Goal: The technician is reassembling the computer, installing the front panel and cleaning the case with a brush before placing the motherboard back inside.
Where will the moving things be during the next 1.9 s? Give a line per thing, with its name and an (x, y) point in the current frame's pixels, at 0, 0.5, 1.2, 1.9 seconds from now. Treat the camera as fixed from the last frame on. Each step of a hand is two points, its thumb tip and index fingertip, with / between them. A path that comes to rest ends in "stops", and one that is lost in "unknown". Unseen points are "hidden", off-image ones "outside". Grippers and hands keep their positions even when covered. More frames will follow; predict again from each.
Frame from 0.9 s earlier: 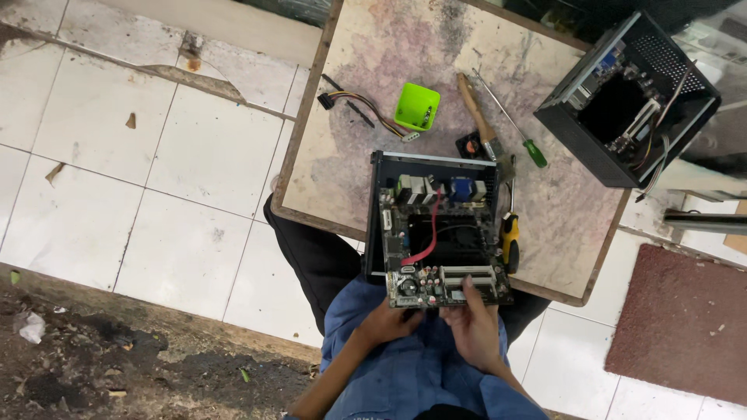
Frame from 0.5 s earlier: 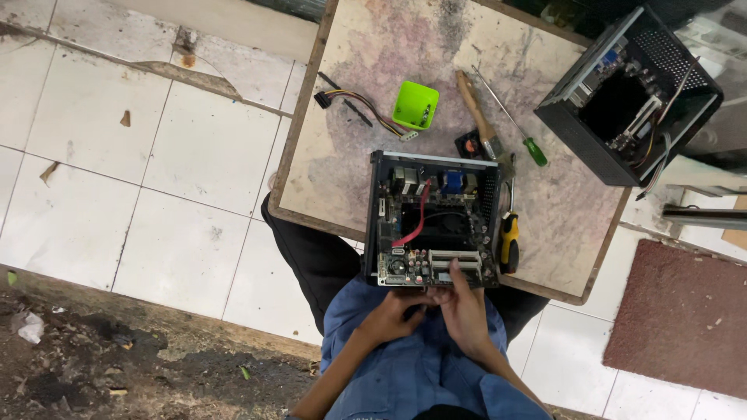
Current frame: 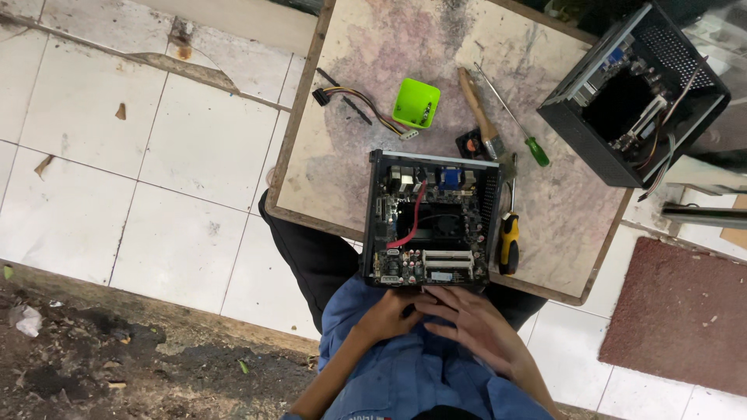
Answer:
right hand: (461, 307)/(432, 294) (421, 260)/(431, 205) (417, 249)/(427, 210) (414, 239)/(423, 202)

